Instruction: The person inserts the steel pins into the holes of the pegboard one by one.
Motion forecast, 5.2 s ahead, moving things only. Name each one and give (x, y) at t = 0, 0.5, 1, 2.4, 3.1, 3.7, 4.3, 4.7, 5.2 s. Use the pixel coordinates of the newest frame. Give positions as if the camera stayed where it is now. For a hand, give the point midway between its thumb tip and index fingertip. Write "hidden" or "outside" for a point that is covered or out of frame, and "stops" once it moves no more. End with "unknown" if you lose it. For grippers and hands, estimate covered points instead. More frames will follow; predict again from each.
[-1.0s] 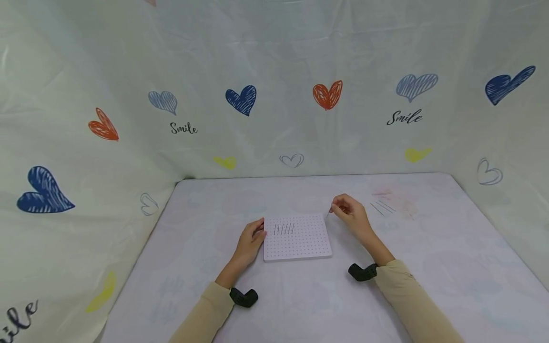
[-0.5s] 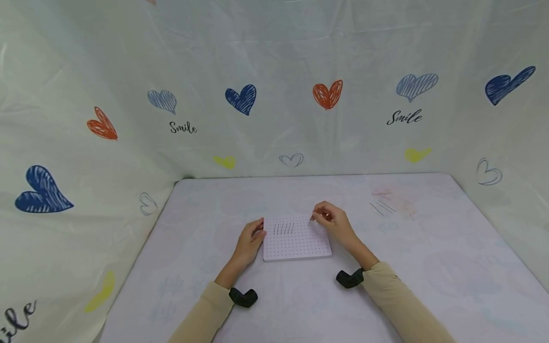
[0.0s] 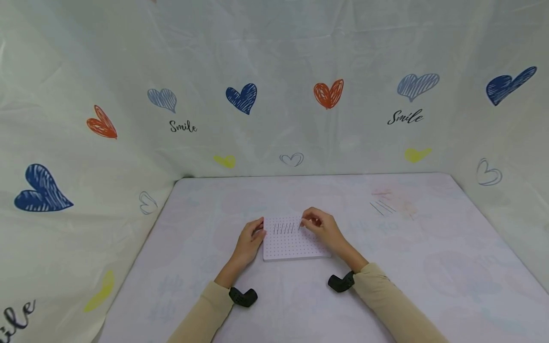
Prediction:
right hand: (300, 222) (296, 224) (293, 227) (332, 211) (364, 203) (376, 203) (378, 206) stops

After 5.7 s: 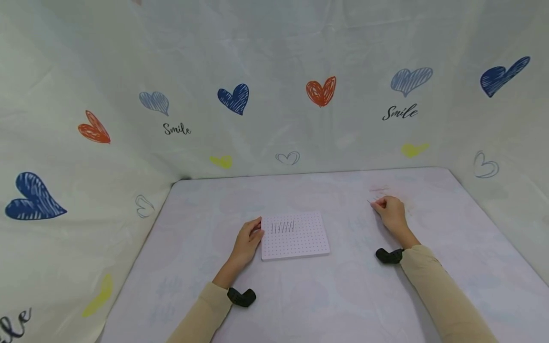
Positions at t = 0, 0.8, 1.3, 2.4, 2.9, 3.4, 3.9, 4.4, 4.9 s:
thin steel pin: (372, 205) (370, 204) (370, 205) (375, 196) (375, 203) (369, 206) (355, 206) (339, 207) (323, 213)
right hand: (375, 206) (375, 207) (375, 207) (379, 201) (376, 205) (371, 205) (357, 203) (340, 203) (325, 210)

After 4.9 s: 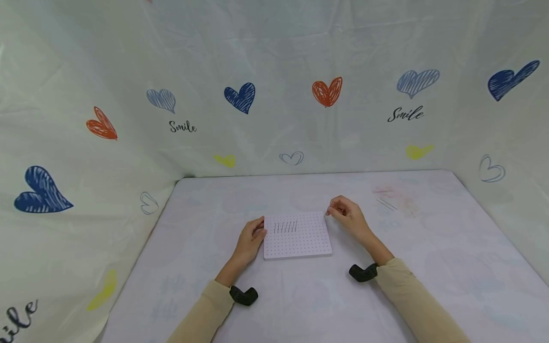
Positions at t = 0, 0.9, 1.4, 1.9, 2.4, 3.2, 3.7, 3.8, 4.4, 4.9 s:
thin steel pin: (326, 213) (305, 225) (301, 227) stops
right hand: (329, 210) (304, 223) (301, 224) (298, 225) (298, 226) (334, 211) (360, 205) (362, 204) (385, 200) (388, 201)

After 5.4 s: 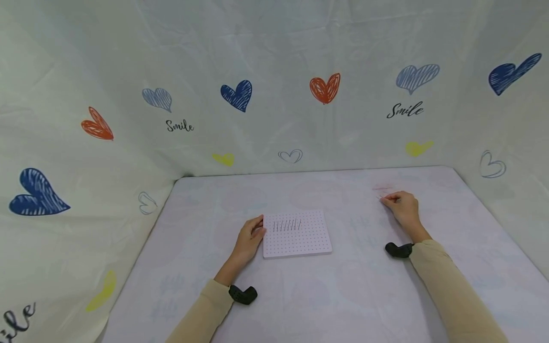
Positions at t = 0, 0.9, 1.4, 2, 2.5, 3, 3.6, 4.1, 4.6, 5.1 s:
thin steel pin: (381, 200) (381, 201) (381, 201) (380, 201) (379, 202) (379, 201) (384, 197) (381, 196) (361, 204) (330, 212)
right hand: (385, 201) (384, 203) (385, 204) (384, 204) (384, 204) (384, 204) (388, 200) (383, 198) (363, 202) (331, 211)

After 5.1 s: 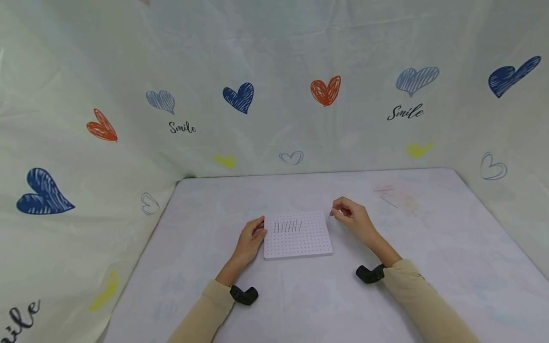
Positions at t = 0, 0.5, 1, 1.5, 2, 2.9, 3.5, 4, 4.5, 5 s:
thin steel pin: (330, 213) (309, 224) (305, 225) stops
right hand: (332, 212) (311, 220) (304, 225) (302, 228) (310, 225) (355, 201) (377, 197) (389, 198) (392, 201) (390, 203)

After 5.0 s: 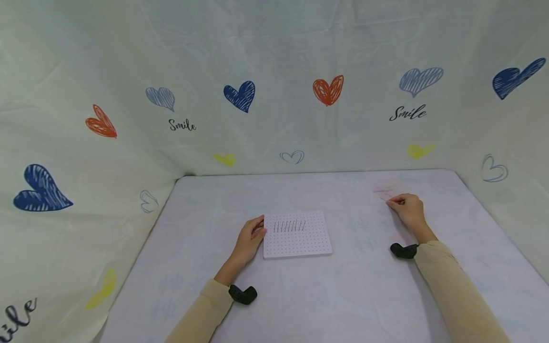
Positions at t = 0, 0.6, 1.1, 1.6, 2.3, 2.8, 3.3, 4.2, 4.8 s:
thin steel pin: (386, 201) (386, 201) (386, 203) (385, 202) (389, 192) (375, 197) (349, 204) (313, 221) (308, 224)
right hand: (391, 204) (390, 204) (390, 206) (390, 205) (391, 196) (378, 194) (351, 200) (316, 220) (308, 224)

